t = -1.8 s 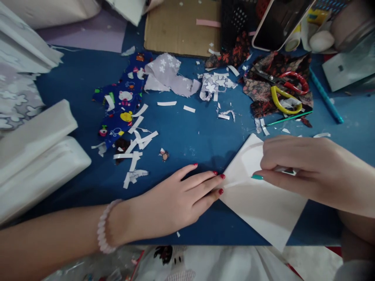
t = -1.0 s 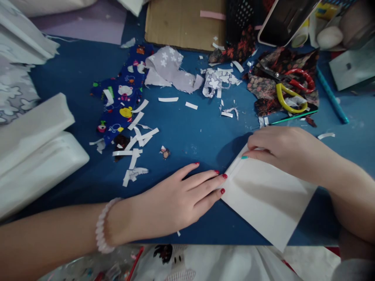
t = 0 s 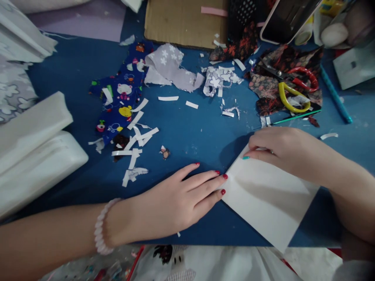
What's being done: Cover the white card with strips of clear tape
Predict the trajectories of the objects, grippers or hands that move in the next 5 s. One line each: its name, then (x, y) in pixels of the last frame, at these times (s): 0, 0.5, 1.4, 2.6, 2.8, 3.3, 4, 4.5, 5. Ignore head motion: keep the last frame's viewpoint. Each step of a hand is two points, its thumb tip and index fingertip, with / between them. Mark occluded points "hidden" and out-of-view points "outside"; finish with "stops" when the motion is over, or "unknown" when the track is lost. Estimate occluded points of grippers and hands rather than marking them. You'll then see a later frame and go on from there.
white card: (271, 191) (272, 193) (281, 204) (281, 202) (281, 204) (269, 209) (268, 205) stops
roll of tape: hidden hidden hidden (284, 169) (284, 170) (279, 180) (292, 169) (291, 163) (288, 161)
left hand: (208, 205)/(222, 193) (207, 205)/(222, 194) (234, 189)/(244, 176) (226, 194)/(240, 183) (226, 198)/(240, 185) (224, 198)/(236, 189) (221, 195)/(235, 187) stops
right hand: (247, 150)/(253, 156) (247, 150)/(255, 156) (257, 151)/(258, 157) (262, 145)/(260, 144) (265, 144)/(264, 142) (267, 150)/(269, 156) (272, 150)/(262, 145) (261, 145)/(262, 152) (258, 142)/(263, 150)

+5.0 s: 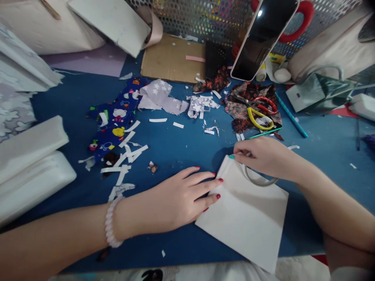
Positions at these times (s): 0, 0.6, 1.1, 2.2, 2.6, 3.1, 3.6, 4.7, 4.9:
white card: (244, 211) (244, 210) (244, 209) (248, 211) (250, 212) (252, 212) (250, 213) (226, 200) (196, 164)
roll of tape: (260, 170) (261, 167) (262, 169) (261, 168) (260, 167) (260, 167) (259, 169) (286, 236) (252, 212)
left hand: (206, 206)/(217, 199) (206, 205)/(217, 199) (206, 206)/(217, 199) (215, 201)/(224, 187) (218, 203)/(230, 175) (220, 204)/(230, 176) (218, 202)/(228, 174) (159, 266)/(194, 235) (162, 189)/(181, 180)
right hand: (236, 154)/(241, 161) (235, 151)/(238, 158) (235, 152)/(240, 159) (233, 152)/(239, 159) (235, 150)/(240, 159) (235, 150)/(241, 158) (236, 152)/(241, 158) (316, 280)/(279, 244) (233, 209)/(219, 198)

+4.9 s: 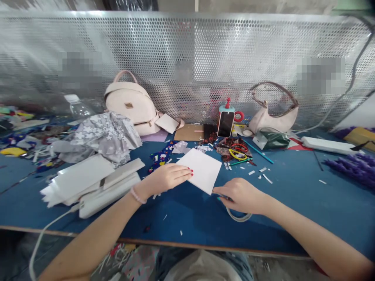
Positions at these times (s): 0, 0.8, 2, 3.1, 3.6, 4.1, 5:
roll of tape: (239, 208) (232, 204) (232, 204) (232, 204) (232, 204) (232, 204) (233, 207)
green utility knife: (239, 162) (228, 168) (213, 187) (220, 158) (220, 158) (221, 157) (233, 166)
left hand: (184, 178)/(192, 178) (178, 177)/(184, 179) (196, 186)/(199, 172) (200, 186)/(200, 171) (200, 187)/(199, 170) (200, 186)/(200, 170) (198, 190)/(199, 170)
right hand: (222, 197)/(214, 195) (229, 174)/(223, 175) (213, 185)/(216, 182) (205, 178)/(208, 180) (205, 176)/(210, 181) (208, 175)/(210, 177) (206, 199)/(213, 196)

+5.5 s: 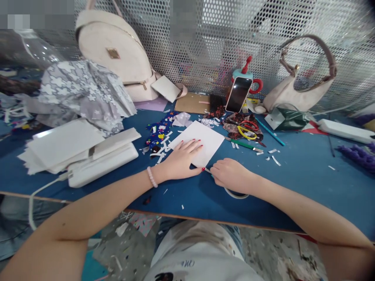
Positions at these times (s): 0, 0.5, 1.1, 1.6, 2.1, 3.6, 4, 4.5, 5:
white card: (197, 144) (197, 144) (197, 144) (197, 145) (197, 146) (201, 148) (206, 150) (225, 132) (225, 178)
roll of tape: (237, 187) (238, 185) (248, 191) (245, 180) (248, 169) (244, 164) (246, 164) (263, 156) (278, 167)
left hand: (202, 168)/(203, 146) (203, 169)/(205, 148) (204, 168)/(204, 147) (201, 170)/(204, 153) (201, 170)/(203, 158) (203, 169)/(208, 166) (191, 155)/(197, 153) (201, 94)/(211, 88) (234, 148)/(234, 142)
right hand: (214, 174)/(217, 177) (217, 174)/(219, 176) (226, 180)/(229, 184) (227, 168)/(231, 172) (236, 151)/(239, 155) (233, 149)/(237, 151) (237, 147)/(239, 150) (262, 133)/(268, 137) (261, 146)/(266, 145)

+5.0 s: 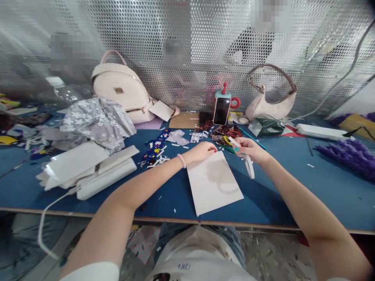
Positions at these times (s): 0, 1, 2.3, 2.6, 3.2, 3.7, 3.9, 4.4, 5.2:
roll of tape: (249, 165) (239, 165) (242, 185) (242, 178) (250, 177) stops
left hand: (220, 155)/(220, 149) (208, 173)/(213, 171) (212, 171)/(212, 174) (211, 169)/(209, 173) (210, 170)/(208, 171) (206, 167)/(205, 169) (204, 165)/(207, 168) (203, 163)/(205, 166) (198, 157)/(201, 164)
right hand: (234, 150)/(241, 149) (227, 151)/(234, 150) (217, 173)/(227, 171) (220, 170)/(231, 166) (232, 171)/(243, 167) (225, 163)/(230, 164) (213, 166)/(214, 166) (211, 166)/(210, 166) (213, 160)/(213, 162)

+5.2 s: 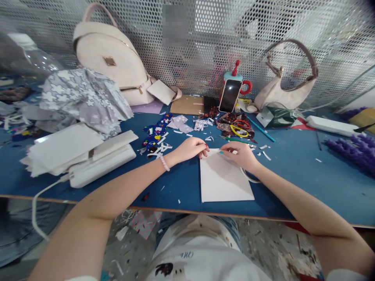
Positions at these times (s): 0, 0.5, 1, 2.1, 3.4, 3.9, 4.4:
white card: (224, 176) (225, 175) (231, 186) stops
left hand: (204, 147)/(207, 154) (203, 169)/(203, 150) (207, 180)/(205, 159) (198, 174)/(204, 161) (194, 171)/(204, 167) stops
right hand: (221, 151)/(219, 152) (220, 152)/(219, 153) (214, 161)/(212, 164) (212, 159)/(212, 164) stops

